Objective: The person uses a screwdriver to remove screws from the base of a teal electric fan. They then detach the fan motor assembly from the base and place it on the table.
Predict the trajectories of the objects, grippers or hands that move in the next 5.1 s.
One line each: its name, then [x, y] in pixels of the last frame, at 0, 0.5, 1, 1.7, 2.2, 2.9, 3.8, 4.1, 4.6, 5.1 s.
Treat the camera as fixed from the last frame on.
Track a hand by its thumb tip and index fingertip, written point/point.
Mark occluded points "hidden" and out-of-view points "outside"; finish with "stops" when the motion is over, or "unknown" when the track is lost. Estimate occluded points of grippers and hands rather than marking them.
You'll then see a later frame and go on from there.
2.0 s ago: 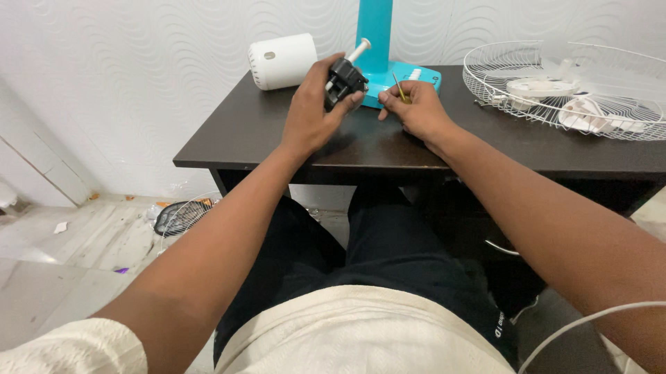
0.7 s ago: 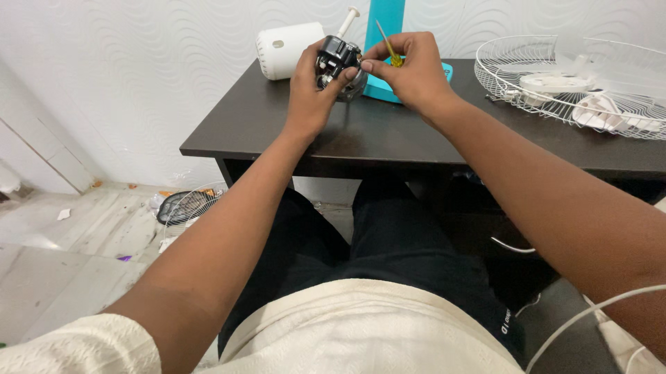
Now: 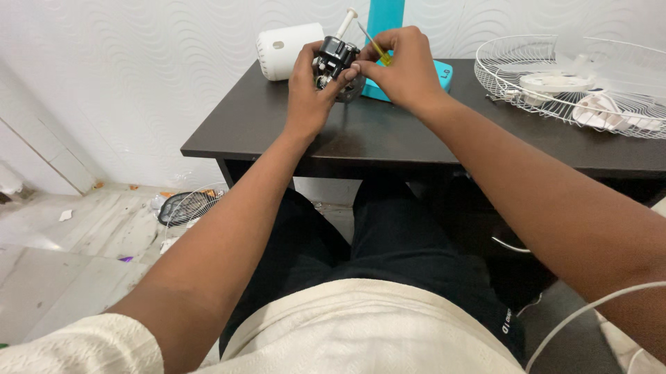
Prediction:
yellow-handled screwdriver: [379, 50] [377, 56] [380, 54] [376, 46] [381, 49] [397, 64] [392, 50] [390, 50] [385, 61] [392, 68]
left hand: [357, 71]/[330, 49] [355, 71]/[329, 49] [354, 71]/[327, 48] [352, 78]/[320, 50] [353, 83]/[318, 49] [352, 86]/[320, 49] [353, 85]/[320, 50] [354, 86]/[321, 50] [355, 94]/[333, 53] [351, 92]/[328, 53]
right hand: [355, 66]/[365, 61] [356, 69]/[364, 62] [357, 67]/[363, 63] [350, 59]/[352, 55] [354, 66]/[361, 58] [387, 68]/[390, 55] [377, 50]/[381, 44] [376, 52]/[381, 46] [381, 70]/[386, 54] [380, 73]/[393, 67]

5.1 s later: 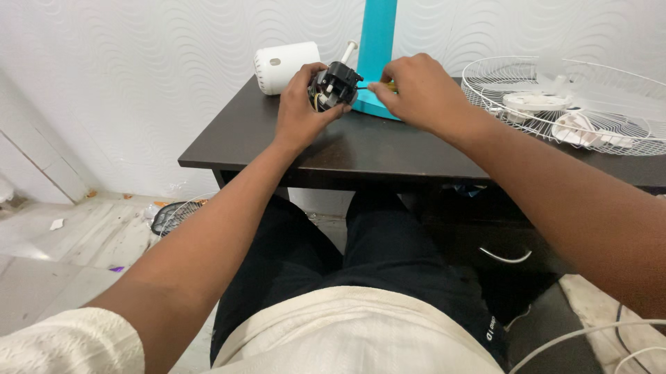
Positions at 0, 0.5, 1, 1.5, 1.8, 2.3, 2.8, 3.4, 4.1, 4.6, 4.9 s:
black and metal fan motor assembly with white knob: [334, 86] [329, 83] [328, 84] [325, 81] stops
yellow-handled screwdriver: [386, 86] [378, 78] [375, 70] [374, 69] [369, 63] [368, 52] [370, 55] [366, 53] [362, 55] stops
left hand: [347, 109]/[324, 71] [345, 103]/[316, 68] [345, 105]/[316, 69] [342, 101]/[310, 68] stops
right hand: [375, 91]/[387, 85] [370, 84]/[386, 77] [370, 75]/[385, 66] [368, 73]/[390, 69] [364, 68]/[378, 56] [375, 54]/[381, 41] [374, 57]/[377, 44] [366, 53]/[376, 44] [363, 49]/[379, 41] [353, 46]/[373, 38] [370, 36]/[367, 19]

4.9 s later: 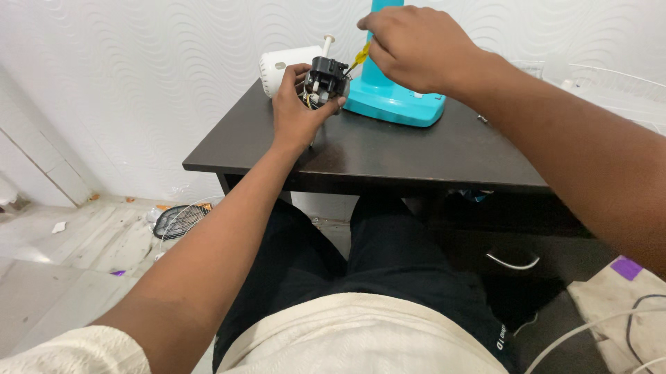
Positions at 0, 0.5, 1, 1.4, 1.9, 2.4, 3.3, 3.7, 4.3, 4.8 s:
right hand: [375, 38]/[372, 21] [350, 39]/[381, 32] [350, 39]/[367, 27] [356, 39]/[376, 34] [359, 36]/[367, 22] [354, 36]/[381, 37] [358, 37]/[380, 33] [359, 31]/[370, 20] [354, 31]/[383, 35] [361, 34]/[372, 26]

